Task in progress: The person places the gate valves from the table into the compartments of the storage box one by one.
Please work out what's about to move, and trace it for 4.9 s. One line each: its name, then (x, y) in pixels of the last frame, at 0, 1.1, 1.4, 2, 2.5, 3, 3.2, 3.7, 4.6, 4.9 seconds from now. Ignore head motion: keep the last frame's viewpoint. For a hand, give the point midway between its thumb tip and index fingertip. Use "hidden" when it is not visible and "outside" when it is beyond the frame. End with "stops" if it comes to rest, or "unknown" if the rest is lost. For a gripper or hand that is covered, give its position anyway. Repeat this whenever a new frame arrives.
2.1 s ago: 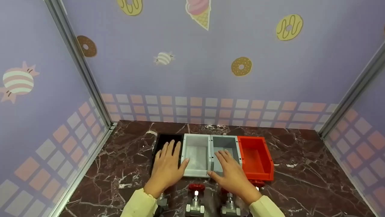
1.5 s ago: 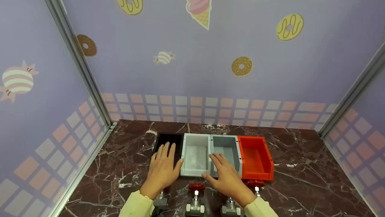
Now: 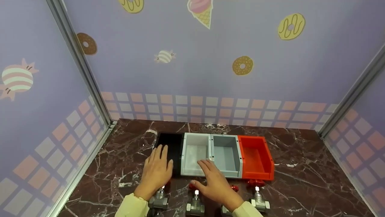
left hand: (167, 150) (163, 152) (162, 153) (161, 154) (159, 155) (156, 155) (155, 155) (154, 156) stops
right hand: (192, 168) (185, 176) (184, 177) (179, 180) (176, 182) (173, 184) (171, 184) (167, 187) (163, 189) (162, 190)

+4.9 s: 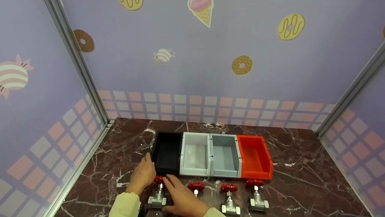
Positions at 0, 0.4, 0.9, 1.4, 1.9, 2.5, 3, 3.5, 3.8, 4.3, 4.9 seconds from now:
metal gate valve with red handwheel: (159, 195) (159, 195) (159, 195) (159, 195) (159, 195) (158, 195) (158, 195) (160, 194) (161, 192) (163, 189) (164, 183)
right hand: (161, 189) (160, 190) (158, 191) (157, 191) (155, 191) (156, 191) (156, 192) (160, 190) (160, 189) (161, 186) (163, 179)

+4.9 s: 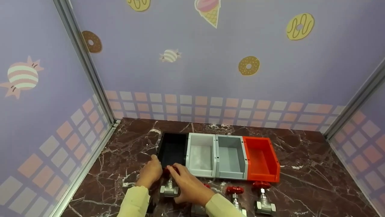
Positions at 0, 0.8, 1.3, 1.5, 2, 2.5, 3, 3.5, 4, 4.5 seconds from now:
metal gate valve with red handwheel: (170, 183) (170, 179) (170, 177) (171, 176) (172, 173) (170, 170) (171, 167) (171, 165) (171, 161) (171, 158)
right hand: (169, 180) (170, 174) (169, 173) (170, 172) (171, 169) (169, 166) (170, 162) (170, 161) (171, 157) (171, 154)

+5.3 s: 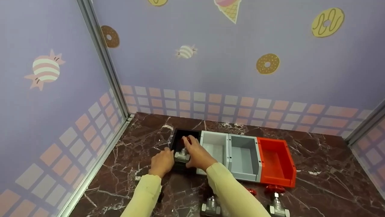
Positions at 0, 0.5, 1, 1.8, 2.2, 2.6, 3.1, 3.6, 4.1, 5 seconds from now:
left hand: (169, 150) (169, 150) (170, 150) (169, 150) (169, 151) (169, 151) (169, 151) (169, 151) (169, 148) (176, 143)
right hand: (183, 148) (182, 147) (183, 147) (182, 148) (181, 148) (182, 148) (182, 147) (182, 145) (187, 143) (191, 147)

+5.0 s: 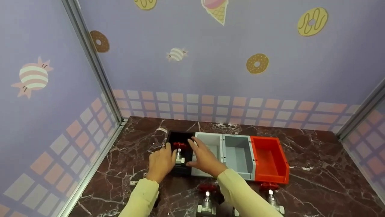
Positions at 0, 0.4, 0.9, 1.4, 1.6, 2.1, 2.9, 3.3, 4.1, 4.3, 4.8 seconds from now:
left hand: (170, 146) (176, 148) (185, 152) (190, 155) stops
right hand: (185, 149) (187, 152) (194, 156) (200, 165) (200, 169) (200, 178) (206, 192) (206, 195) stops

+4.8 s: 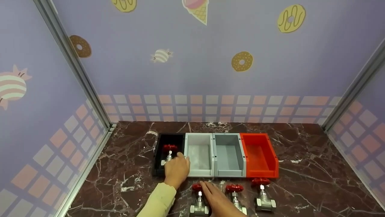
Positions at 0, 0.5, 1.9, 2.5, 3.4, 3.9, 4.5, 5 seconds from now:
metal gate valve with red handwheel: (199, 201) (199, 200) (199, 198) (200, 195) (201, 185) (201, 180) (200, 174) (199, 169)
right hand: (199, 197) (197, 196) (197, 195) (200, 192) (202, 181) (202, 176) (201, 170) (200, 164)

